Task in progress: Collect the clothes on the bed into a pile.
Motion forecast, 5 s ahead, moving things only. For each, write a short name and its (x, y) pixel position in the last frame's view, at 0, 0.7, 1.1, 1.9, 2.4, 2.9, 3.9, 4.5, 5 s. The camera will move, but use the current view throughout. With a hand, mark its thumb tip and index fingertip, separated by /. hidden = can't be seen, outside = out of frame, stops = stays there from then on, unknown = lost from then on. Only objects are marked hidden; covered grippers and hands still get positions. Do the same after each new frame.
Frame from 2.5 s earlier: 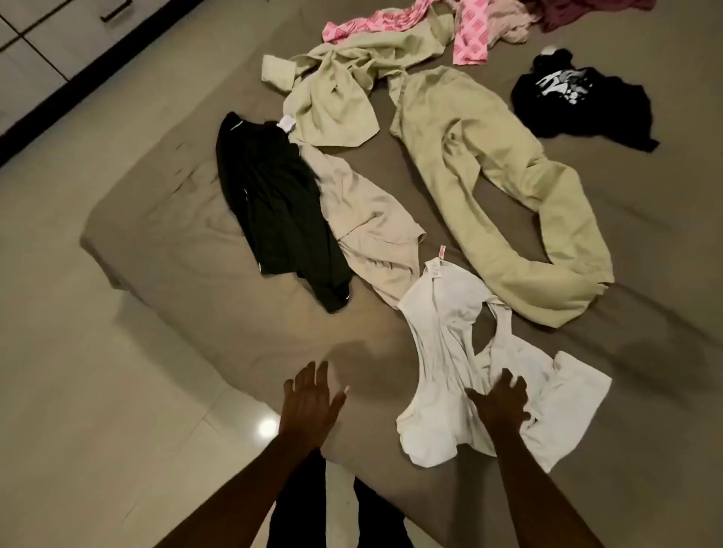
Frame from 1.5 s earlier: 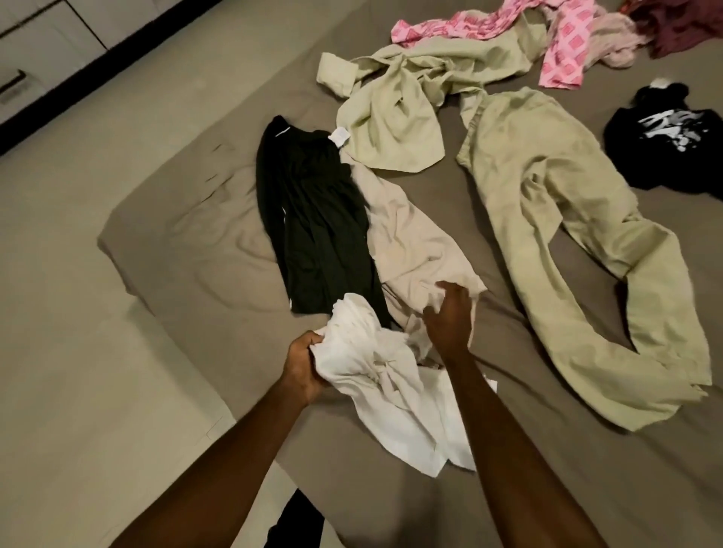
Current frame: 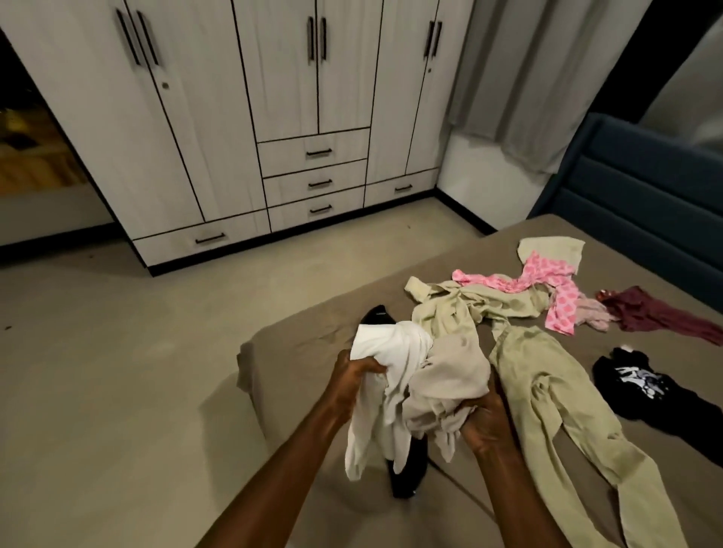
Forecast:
white top: (382, 367) (258, 273) (233, 225) (262, 162) (305, 150) (370, 144) (510, 174) (573, 211) (567, 263)
beige garment: (446, 382) (313, 281) (271, 223) (279, 163) (313, 154) (377, 151) (502, 181) (553, 224) (564, 277)
left hand: (384, 373)/(389, 354) (229, 255)/(238, 245) (206, 193)/(213, 185) (236, 121)/(242, 117) (281, 104)/(287, 105) (354, 101)/(359, 97) (501, 120)/(511, 121) (573, 153)/(582, 155) (603, 213)/(603, 219)
right hand: (460, 375)/(438, 363) (306, 260)/(299, 259) (245, 209)/(247, 209) (253, 130)/(267, 141) (289, 116)/(303, 125) (363, 111)/(371, 116) (498, 133)/(507, 129) (552, 169)/(570, 171) (579, 217)/(593, 236)

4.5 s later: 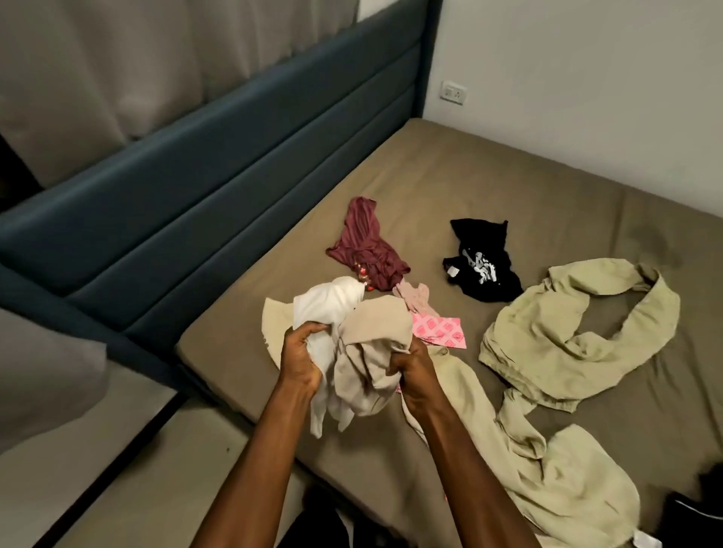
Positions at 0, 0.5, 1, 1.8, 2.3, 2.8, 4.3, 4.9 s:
white top: (324, 316) (355, 321) stops
beige garment: (371, 348) (391, 327) (401, 327) (401, 327) (401, 327) (401, 327) (401, 327) hidden
black garment with white piping: (695, 514) (695, 514) (695, 514) (695, 514) outside (666, 512) (427, 355) (346, 292)
pale green shirt: (537, 463) (537, 463) (537, 463) (537, 463) (537, 463) (537, 463) (467, 386) (392, 303)
left hand: (329, 327)/(336, 308) (373, 277)/(379, 279) (417, 319)/(423, 308) (635, 491)/(643, 482) (645, 539)/(646, 524) (645, 469)/(655, 494) (436, 342)/(437, 335) (330, 286)/(342, 289)
right hand: (389, 373)/(377, 332) (388, 311)/(417, 294) (427, 349)/(448, 340) (668, 543)/outside outside (662, 543)/(671, 514) (488, 373)/(480, 370) (397, 308)/(401, 291)

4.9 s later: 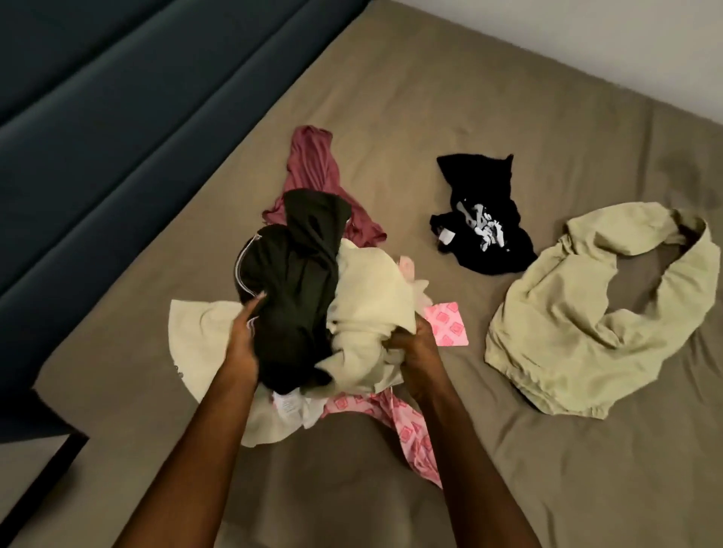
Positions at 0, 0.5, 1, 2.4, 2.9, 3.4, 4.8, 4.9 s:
black garment with white piping: (291, 294) (293, 320) (280, 312) stops
pink patterned garment: (395, 416) (407, 427) (412, 303) (442, 310) stops
light khaki trousers: (587, 322) (587, 322) (587, 322) (524, 340) (487, 334) (363, 321) (318, 406) (318, 406)
left hand: (258, 299)/(281, 301) (297, 384)/(282, 404) (332, 419)/(329, 441) (491, 388)/(503, 389) (460, 392)/(468, 368) (306, 352)/(300, 357) (444, 287)/(440, 266) (454, 282)/(434, 264)
right hand: (378, 339)/(382, 305) (419, 467)/(433, 448) (409, 334)/(412, 313) (568, 396)/(556, 394) (540, 303)/(522, 273) (379, 321)/(391, 313) (479, 274)/(486, 253) (475, 272)/(474, 260)

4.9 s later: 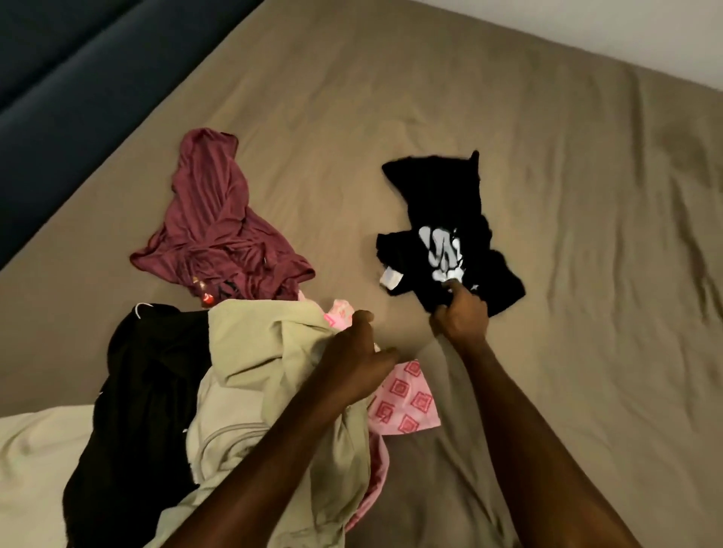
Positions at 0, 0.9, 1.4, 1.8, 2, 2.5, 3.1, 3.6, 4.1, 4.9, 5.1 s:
black T-shirt with white print: (446, 240) (264, 467) (295, 354) stops
maroon printed T-shirt: (217, 226) (217, 226) (197, 223) (147, 209) outside outside hidden hidden hidden hidden hidden
off-white vest with lettering: (36, 475) (36, 475) (36, 475) (36, 475) (36, 475) (36, 475) (36, 475) (50, 508) outside (222, 509) (236, 496)
left hand: (403, 351)/(375, 316) (210, 387)/(195, 380) (141, 369)/(130, 356) (104, 336)/(107, 333) (45, 280)/(92, 289) (33, 362)/(66, 359) outside outside outside outside outside
right hand: (443, 312)/(441, 292) outside (208, 289)/(226, 274) (168, 261)/(177, 248) (72, 254)/(36, 198) (256, 491)/(256, 530) outside outside unknown

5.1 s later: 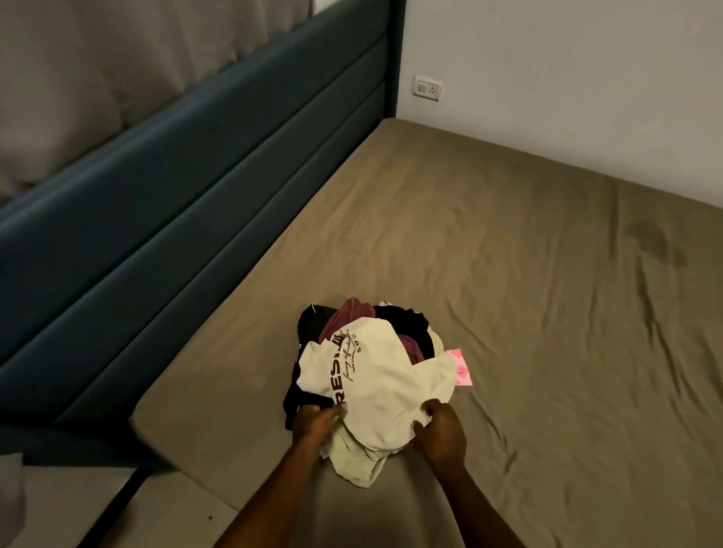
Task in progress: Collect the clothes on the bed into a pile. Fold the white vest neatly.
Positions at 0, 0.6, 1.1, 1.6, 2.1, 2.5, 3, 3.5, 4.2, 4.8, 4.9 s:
off-white vest with lettering: (378, 382) (373, 374) (389, 306) (434, 331) (476, 321) (473, 326) (508, 356) (515, 358) (521, 402) (551, 428) (554, 431)
left hand: (346, 411)/(336, 421) (332, 392)/(333, 393) (332, 239)/(335, 239) (415, 286)/(411, 286) (454, 346)/(443, 340) (452, 276)/(447, 270) (536, 358)/(495, 326) (439, 308)/(453, 299) (426, 300)/(428, 308) (458, 323)/(455, 322) (456, 315)/(454, 318)
right hand: (416, 427)/(422, 413) (452, 370)/(451, 377) (482, 324)/(496, 295) (534, 312)/(553, 316) (530, 287)/(562, 282) (619, 314)/(604, 334) outside/(716, 347) outside outside outside outside

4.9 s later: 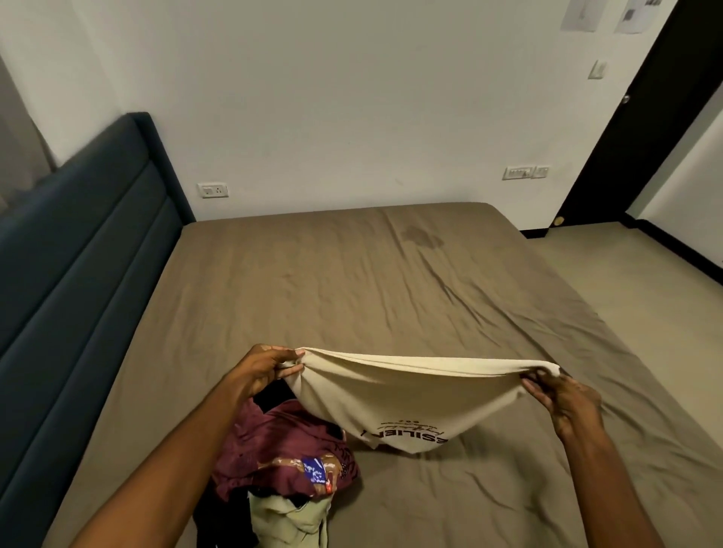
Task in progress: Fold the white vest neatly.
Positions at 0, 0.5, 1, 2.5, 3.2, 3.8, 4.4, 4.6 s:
off-white vest with lettering: (404, 395) (432, 401) (477, 377) (506, 322) (489, 239) (519, 338) (499, 424) (493, 422)
left hand: (300, 358)/(301, 361) (323, 358)/(331, 358) (384, 319)/(391, 318) (403, 270)/(398, 269) (399, 178)/(407, 175) (430, 368)/(422, 371) (433, 542)/(434, 542) outside
right hand: (538, 379)/(537, 373) (598, 383)/(592, 391) (625, 366)/(624, 366) (630, 278)/(623, 270) (609, 199)/(599, 183) (632, 360)/(628, 347) (645, 517)/(626, 501) (639, 535)/(629, 522)

